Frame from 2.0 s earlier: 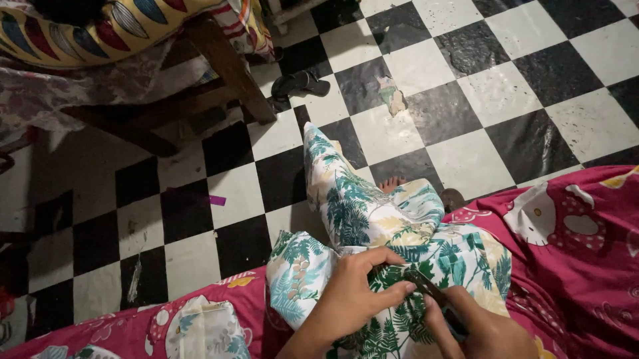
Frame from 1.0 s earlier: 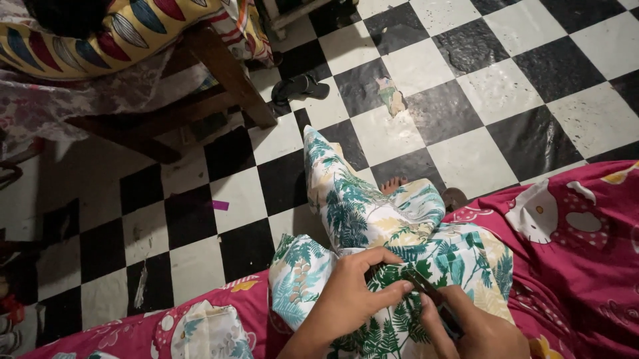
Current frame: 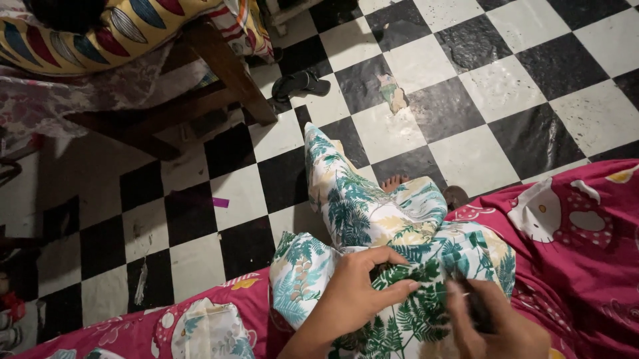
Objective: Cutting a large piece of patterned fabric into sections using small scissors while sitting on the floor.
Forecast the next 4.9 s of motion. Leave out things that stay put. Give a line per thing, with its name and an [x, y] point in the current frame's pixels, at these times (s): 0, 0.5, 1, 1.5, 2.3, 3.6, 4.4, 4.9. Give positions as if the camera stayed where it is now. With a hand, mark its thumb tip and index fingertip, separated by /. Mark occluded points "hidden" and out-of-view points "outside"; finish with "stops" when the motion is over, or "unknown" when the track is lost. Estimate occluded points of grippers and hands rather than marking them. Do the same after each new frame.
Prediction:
small black thread scissors: [471, 299] [446, 306] [439, 303] [439, 302] [503, 309] [432, 297] [434, 303] [433, 302]
left hand: [413, 288]/[408, 271] [412, 294]/[406, 276] [409, 293]/[405, 273] [409, 292]/[406, 274] [406, 300]/[400, 272] [392, 282]/[391, 268] [395, 287]/[397, 272] [395, 286]/[397, 272]
right hand: [455, 294]/[456, 290] [437, 312]/[441, 308] [432, 308]/[435, 307] [431, 308]/[436, 308] [472, 307]/[478, 291] [420, 308]/[426, 304] [426, 316]/[430, 312] [423, 311]/[430, 311]

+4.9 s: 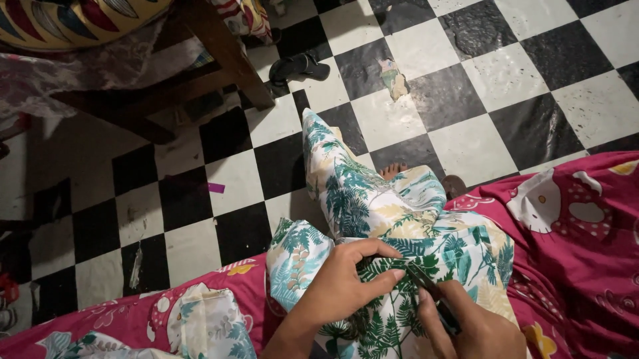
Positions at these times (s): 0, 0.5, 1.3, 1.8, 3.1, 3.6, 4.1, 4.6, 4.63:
small black thread scissors: [434, 294] [443, 299] [497, 291] [430, 296] [448, 292] [431, 297] [431, 299] [460, 284] [461, 286]
right hand: [424, 303]/[431, 303] [434, 305]/[436, 299] [477, 288]/[486, 279] [421, 308]/[427, 301] [433, 300]/[439, 299] [422, 305]/[428, 305] [426, 309]/[429, 305] [448, 292]/[456, 290] [447, 294]/[453, 294]

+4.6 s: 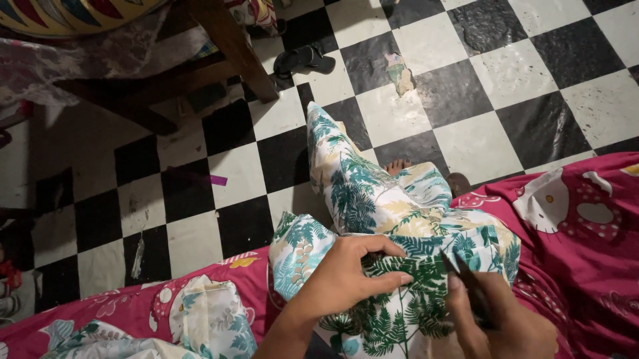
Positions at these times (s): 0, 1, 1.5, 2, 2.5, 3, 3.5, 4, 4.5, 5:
small black thread scissors: [468, 283] [441, 290] [468, 298] [442, 290] [455, 298] [443, 289] [446, 292] [464, 299] [441, 292] [443, 294]
left hand: [405, 283]/[404, 260] [407, 283]/[411, 249] [411, 283]/[409, 245] [407, 277]/[409, 244] stops
right hand: [454, 291]/[460, 290] [434, 301]/[437, 290] [449, 296]/[452, 297] [432, 302]/[437, 294] [438, 301]/[440, 301] [433, 300]/[440, 293] [438, 302]/[441, 287] [443, 299]/[445, 294] [433, 304]/[437, 292] [433, 306]/[432, 290]

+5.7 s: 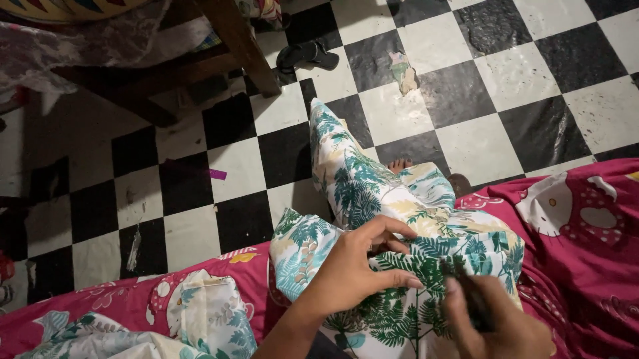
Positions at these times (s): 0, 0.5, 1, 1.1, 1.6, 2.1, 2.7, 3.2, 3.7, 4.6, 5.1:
white fern-print fabric: [400, 240] [400, 241] [399, 240] [400, 240] [401, 240] [400, 240] [399, 240] [399, 242] [400, 241] [385, 222] [379, 218]
small black thread scissors: [470, 294] [445, 295] [444, 295] [445, 294] [452, 283] [446, 293] [448, 286] [458, 296] [451, 292] [451, 253] [469, 254]
left hand: [417, 291]/[413, 241] [416, 291]/[414, 240] [417, 293]/[416, 241] [416, 292]/[416, 241] [419, 294]/[417, 241] [419, 293]/[417, 239] [420, 291]/[417, 240] [423, 296]/[419, 241] [422, 296]/[422, 241] [408, 282]/[419, 239] [406, 281]/[421, 229]
right hand: [452, 292]/[458, 294] [435, 303]/[441, 299] [435, 305]/[435, 292] [435, 304]/[436, 290] [439, 293]/[449, 289] [436, 303]/[439, 298] [434, 295]/[440, 293] [446, 304]/[448, 297] [441, 303]/[448, 299] [433, 262]/[443, 244] unknown

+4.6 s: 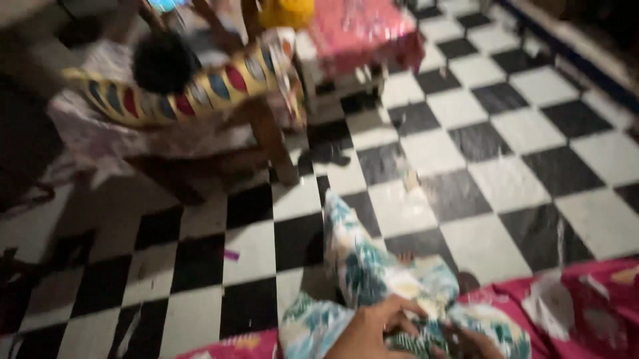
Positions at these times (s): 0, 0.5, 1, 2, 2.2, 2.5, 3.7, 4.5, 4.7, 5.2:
white fern-print fabric: [389, 297] [385, 293] [384, 295] [356, 291] [352, 290] [364, 302] [372, 324] stops
small black thread scissors: [454, 341] [472, 343] [494, 344] [522, 336] [528, 334] [486, 333] outside outside outside outside

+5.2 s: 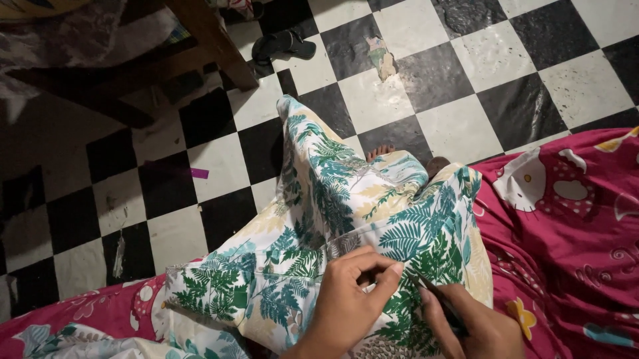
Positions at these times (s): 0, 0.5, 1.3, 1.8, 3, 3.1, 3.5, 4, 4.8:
small black thread scissors: [443, 304] [441, 305] [444, 309] [443, 308] [462, 304] [471, 303] [443, 308] [471, 298] [446, 305]
right hand: [428, 308]/[430, 301] [425, 310]/[426, 304] [427, 314]/[430, 309] [427, 311]/[430, 309] [439, 299]/[444, 297] [449, 300]/[452, 298] [426, 312]/[429, 308] [448, 296]/[453, 291] [429, 305]/[432, 299]

